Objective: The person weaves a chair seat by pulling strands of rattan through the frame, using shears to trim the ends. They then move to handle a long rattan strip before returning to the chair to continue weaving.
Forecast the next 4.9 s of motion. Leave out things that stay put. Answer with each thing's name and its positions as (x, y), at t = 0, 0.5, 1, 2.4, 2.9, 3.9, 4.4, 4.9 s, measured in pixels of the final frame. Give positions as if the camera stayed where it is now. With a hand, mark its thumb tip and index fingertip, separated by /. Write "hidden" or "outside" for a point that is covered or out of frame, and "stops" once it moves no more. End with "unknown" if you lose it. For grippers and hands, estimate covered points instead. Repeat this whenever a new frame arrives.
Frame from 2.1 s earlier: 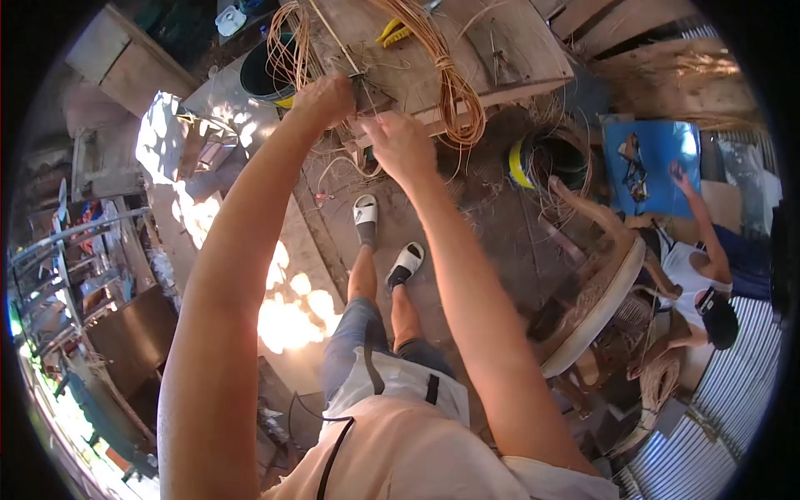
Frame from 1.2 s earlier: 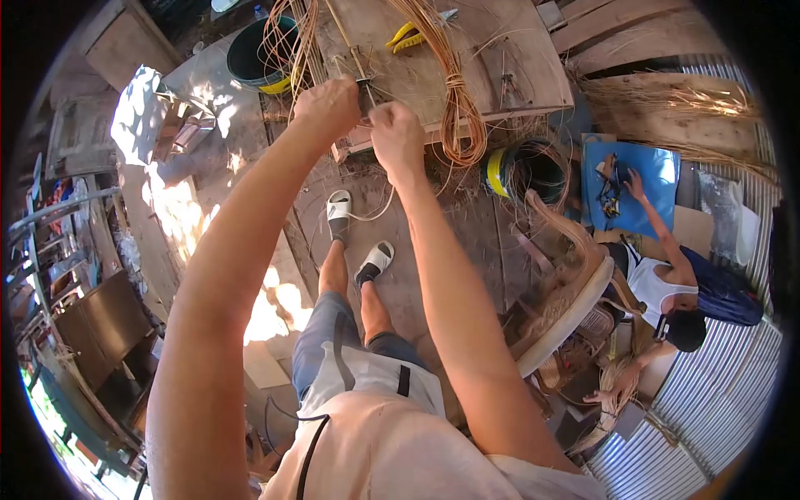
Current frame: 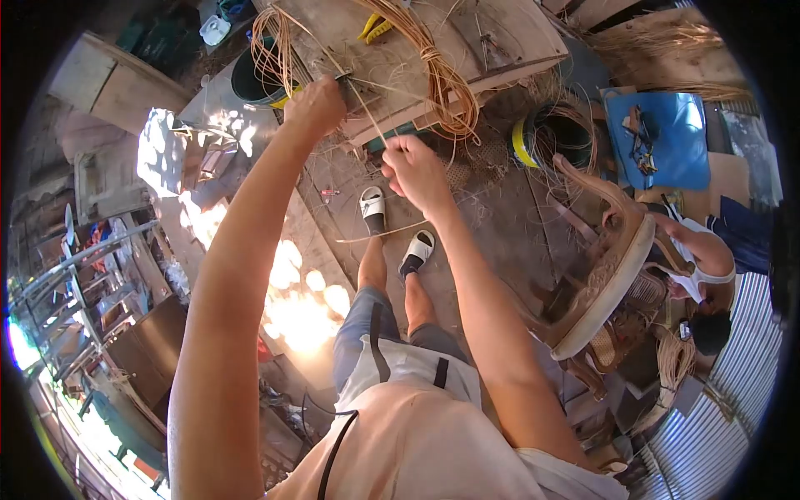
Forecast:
small metal knife: (342, 77) (338, 78) hidden (85, 192) (150, 156) (306, 144) (424, 53) hidden
long thin rattan strip: (369, 115) (434, 243) (557, 428) (89, 84) (188, 40) (253, 29) hidden hidden
tied bundle of rattan strands: (421, 40) (421, 40) (421, 40) (421, 40) (421, 40) outside (382, 14) (383, 20)
left hand: (334, 94)/(327, 92) (330, 100)/(325, 99) (458, 382)/(462, 357) (87, 184)/(99, 184) (149, 160)/(151, 160) (318, 144)/(323, 149) (454, 56)/(433, 84) (472, 102)/(434, 117)
right hand: (390, 147)/(389, 155) (497, 372)/(495, 374) (479, 404)/(478, 392) unknown

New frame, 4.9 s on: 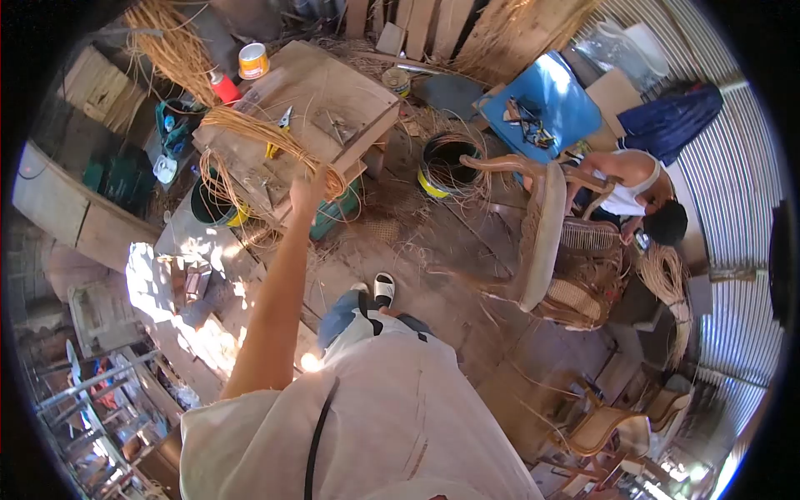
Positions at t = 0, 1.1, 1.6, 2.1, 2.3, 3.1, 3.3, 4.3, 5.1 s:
small metal knife: hidden (313, 357) (322, 371) (185, 322) hidden hidden hidden (238, 231) (234, 193)
long thin rattan strip: hidden (418, 368) (405, 378) (326, 299) (302, 273) (245, 201) (247, 190) (253, 185) (254, 180)
left hand: (324, 167)/(314, 185) (335, 348)/(348, 334) (347, 364)/(354, 356) (195, 309)/(197, 306) (144, 244)/(147, 239) (235, 227)/(238, 236) (239, 220)/(239, 231) (238, 234)/(244, 239) (233, 195)/(233, 202)
right hand: (608, 468)/(607, 463) (451, 386)/(452, 380) (434, 391)/(431, 385) (472, 341)/(470, 346) (436, 329)/(437, 330) (260, 170)/(263, 172) (254, 175)/(259, 174) (260, 176)/(264, 173) (260, 185)/(267, 186)

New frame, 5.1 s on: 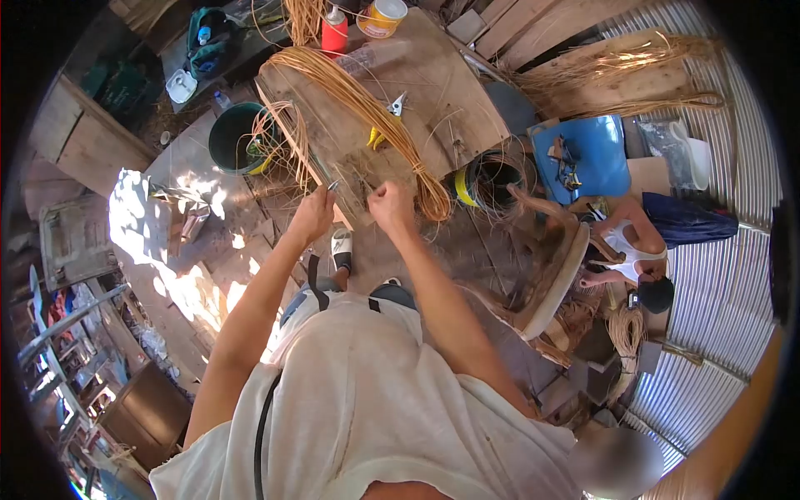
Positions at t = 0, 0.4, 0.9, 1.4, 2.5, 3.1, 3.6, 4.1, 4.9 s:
small metal knife: (331, 187) (356, 179) (362, 184) (362, 185) (359, 185) (464, 396) (419, 416) (319, 323) (164, 88)
long thin rattan strip: (364, 182) (365, 183) (378, 199) (407, 258) (444, 328) (530, 392) (452, 420) (466, 396) (248, 162)
left hand: (332, 192)/(325, 197) (355, 190)/(346, 190) (357, 198)/(351, 193) (360, 201)/(352, 197) (358, 201)/(348, 197) (472, 405)/(470, 398) (425, 425)/(421, 417) (289, 368)/(280, 363) (157, 115)/(149, 104)
right hand: (374, 194)/(379, 196) (374, 196)/(378, 198) (385, 216)/(390, 217) (463, 355)/(468, 346) (500, 409)/(498, 414) (583, 378)/(579, 378) (474, 433)/(473, 420) (505, 371)/(503, 365) (493, 329)/(494, 327)

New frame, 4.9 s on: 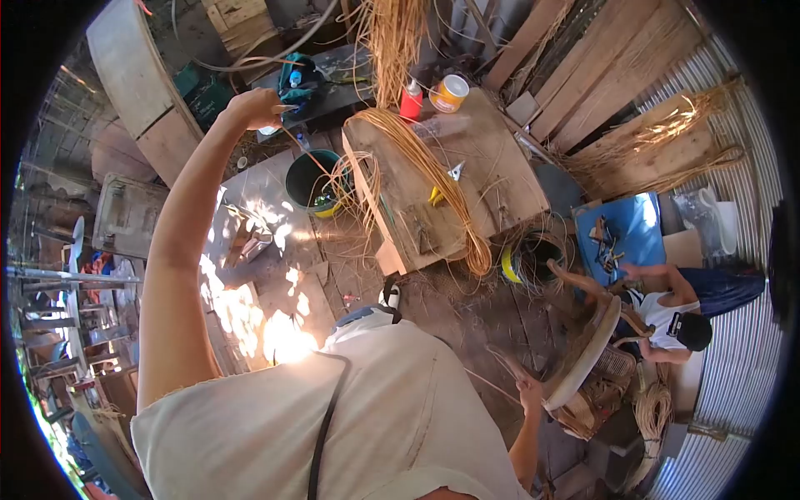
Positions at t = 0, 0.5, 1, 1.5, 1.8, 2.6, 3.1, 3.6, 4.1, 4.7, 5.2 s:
small metal knife: (286, 107) (227, 117) (222, 149) hidden hidden (402, 226) (415, 223) (417, 227) (420, 231) stops
long thin rattan strip: (338, 185) (295, 181) (294, 223) (420, 211) (402, 212) (417, 214) (423, 230) (425, 233) (443, 273) (447, 261) (442, 254)
left hand: (277, 125)/(271, 115) (228, 138)/(220, 131) (219, 168)/(213, 160) (232, 13)/outside (346, 193)/(333, 191) (402, 231)/(396, 238) (414, 231)/(406, 231) (414, 233)/(405, 232) (411, 245)/(407, 236) (417, 242)/(409, 236) (423, 245)/(414, 238)
right hand: (518, 382)/(519, 381) (553, 385)/(554, 385) (539, 401)/(542, 402) (433, 232)/(431, 234) (426, 225)/(425, 225) (425, 211)/(428, 223) (433, 233)/(429, 243) (433, 239)/(432, 249) (452, 298)/(452, 291) (455, 299)/(460, 282) (450, 274)/(450, 275)

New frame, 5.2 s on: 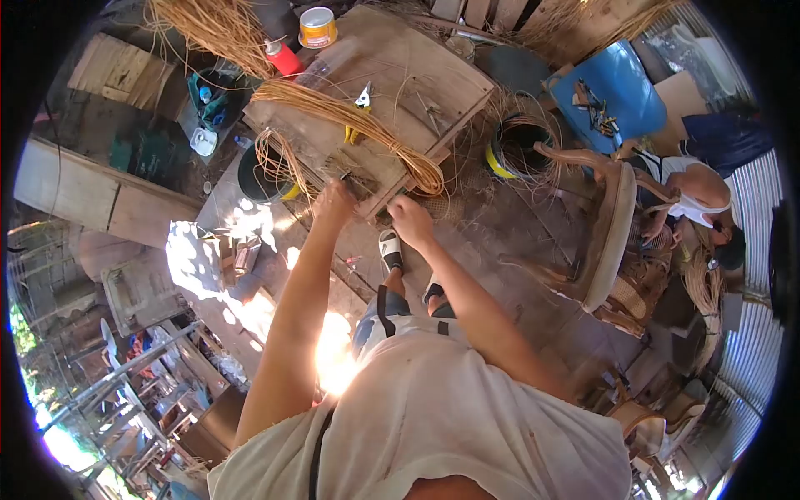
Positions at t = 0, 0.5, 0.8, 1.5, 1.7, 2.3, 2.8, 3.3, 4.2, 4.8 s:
small metal knife: (344, 177) (343, 183) (493, 345) hidden hidden hidden hidden (286, 292) (315, 257) (318, 206)
long thin rattan strip: (372, 192) (509, 338) (498, 350) (427, 402) (368, 460) (254, 261) (224, 183) (241, 158) hidden hidden
left hand: (348, 193)/(338, 189) (343, 197)/(333, 195) (498, 361)/(497, 355) (282, 397)/(286, 383) (370, 463)/(387, 432) (195, 354)/(198, 349) (213, 269)/(209, 258) (288, 289)/(291, 297) (322, 261)/(324, 264) (329, 205)/(330, 207)
right hand: (393, 210)/(395, 209) (554, 397)/(556, 398) (501, 360)/(500, 348) (486, 449)/(483, 450) outside/(382, 498) (377, 110)/(377, 110) (261, 116)/(263, 118) (286, 123)/(288, 119) (333, 171)/(340, 166) (507, 296)/(513, 301)

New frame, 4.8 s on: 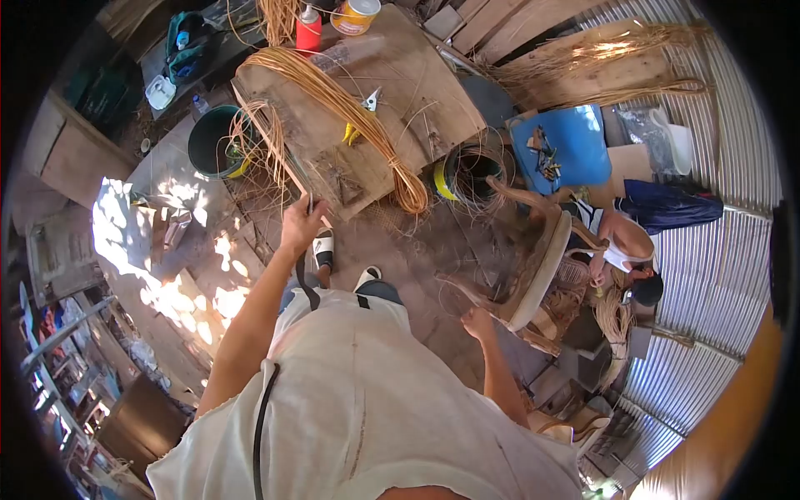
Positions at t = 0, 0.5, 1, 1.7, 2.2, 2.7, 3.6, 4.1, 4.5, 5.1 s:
small metal knife: (310, 204) hidden hidden (251, 265) (264, 263) (352, 218) (376, 190) (388, 177) (391, 228) (429, 349)
long thin rattan strip: hidden hidden hidden hidden hidden hidden (417, 209) (464, 262) (491, 374) (469, 356)
tied bundle of rattan strands: (352, 110) (352, 110) (352, 110) (352, 110) (352, 110) (371, 124) (363, 123) stops
left hand: (325, 206)/(320, 207) (213, 354)/(210, 360) (231, 310)/(229, 301) (259, 268)/(258, 263) (275, 266)/(274, 262) (368, 223)/(358, 232) (400, 191)/(405, 199) (407, 175)/(407, 185) (414, 230)/(405, 231) (460, 351)/(461, 340)
right hand: (460, 313)/(464, 317) (361, 181)/(364, 175) (355, 152)/(356, 153) (370, 192)/(370, 190) (340, 170)/(347, 168) (434, 217)/(438, 212) (424, 209)/(427, 206) (507, 324)/(501, 319) (548, 449)/(544, 445) (481, 370)/(474, 366)

